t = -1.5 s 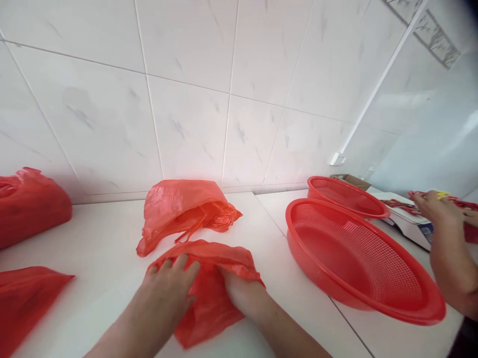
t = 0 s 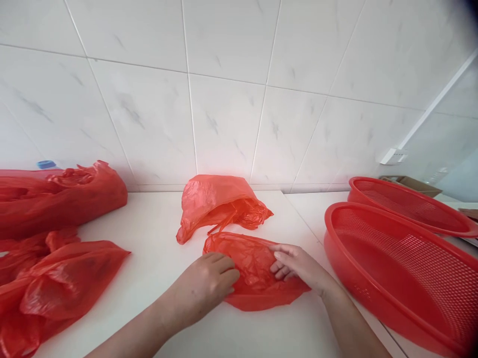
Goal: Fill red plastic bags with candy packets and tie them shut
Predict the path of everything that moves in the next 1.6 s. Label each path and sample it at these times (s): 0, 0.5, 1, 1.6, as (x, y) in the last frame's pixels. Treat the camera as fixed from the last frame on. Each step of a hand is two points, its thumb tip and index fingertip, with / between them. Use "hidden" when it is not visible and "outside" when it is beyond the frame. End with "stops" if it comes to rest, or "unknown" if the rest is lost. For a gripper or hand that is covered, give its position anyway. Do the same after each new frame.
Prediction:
red plastic bag: (255, 271) (248, 275) stops
right hand: (276, 252)/(269, 248) (254, 275)/(250, 251) (252, 272)/(248, 253) (252, 278)/(247, 256)

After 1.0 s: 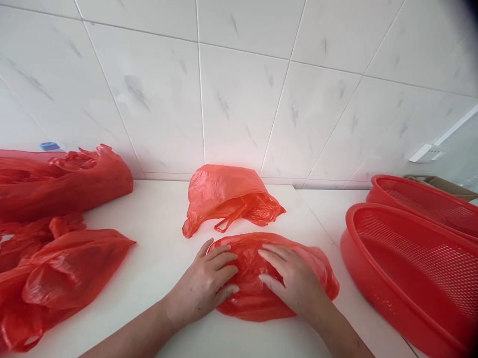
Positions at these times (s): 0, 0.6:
left hand: (238, 284)/(239, 276) (236, 293)/(239, 279)

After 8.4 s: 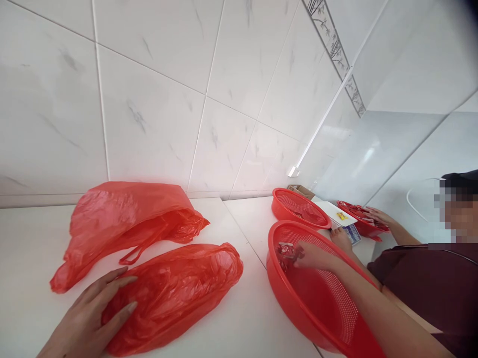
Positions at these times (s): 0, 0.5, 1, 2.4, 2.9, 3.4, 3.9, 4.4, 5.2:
red plastic bag: (176, 293) (176, 296) (174, 295) (179, 298) (181, 294) (181, 294) (164, 310) (172, 306) (134, 276)
handful of red candy packets: hidden (283, 260) (290, 242) (174, 281) (174, 281) (174, 281) (174, 281) (174, 281) hidden
handful of red candy packets: hidden (294, 282) (294, 282) hidden hidden (274, 246) (162, 305) (162, 305) hidden
left hand: (130, 299)/(133, 280) (131, 300)/(135, 281) (135, 297)/(133, 273) (133, 305)/(136, 278) (129, 311)/(136, 280) (129, 313)/(137, 281) (125, 318)/(136, 280) (99, 304)/(109, 265) outside

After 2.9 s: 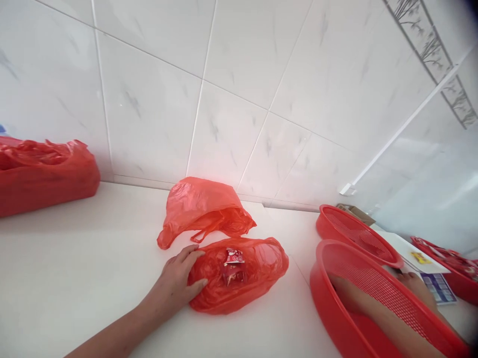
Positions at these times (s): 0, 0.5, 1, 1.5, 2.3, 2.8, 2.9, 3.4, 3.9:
red plastic bag: (235, 278) (236, 278) (223, 288) (234, 287) (230, 247) (224, 249) (224, 249) (225, 268) (238, 270)
handful of red candy packets: hidden (336, 261) (225, 280) (225, 280) hidden hidden hidden hidden hidden
left hand: (200, 276)/(203, 255) (200, 278)/(205, 256) (198, 281)/(205, 254) (190, 262)/(193, 237) (175, 188)/(170, 151) (172, 184)/(169, 190) (181, 186)/(176, 195) (229, 230)/(236, 230) (234, 238)/(240, 247)

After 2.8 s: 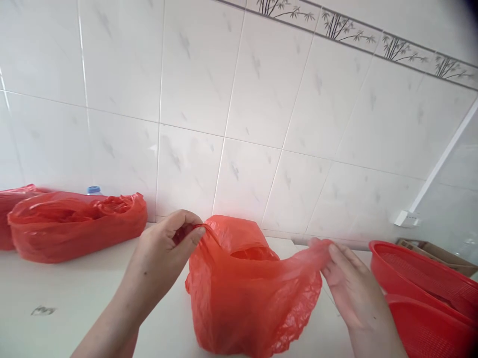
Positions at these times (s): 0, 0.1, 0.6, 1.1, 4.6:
red plastic bag: (246, 298) (246, 298) (249, 324) (263, 329) (76, 283)
left hand: (201, 229)/(198, 234) (207, 231)/(204, 239) (250, 275)/(256, 277) (258, 285)/(265, 297) (223, 250)/(233, 241)
right hand: (329, 242)/(324, 242) (325, 235)/(321, 241) (256, 276)/(252, 266) (271, 257)/(273, 289) unknown

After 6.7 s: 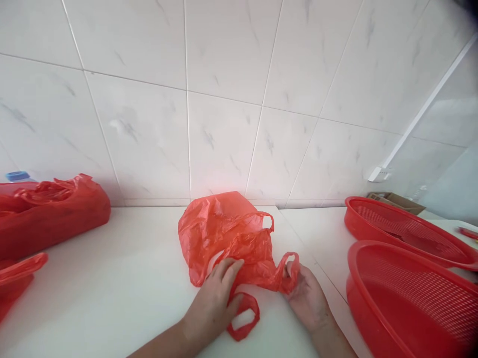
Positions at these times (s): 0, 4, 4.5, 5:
red plastic bag: (255, 276) (252, 301) (255, 297) (258, 295)
left hand: (235, 296)/(245, 266) (260, 354)/outside unknown

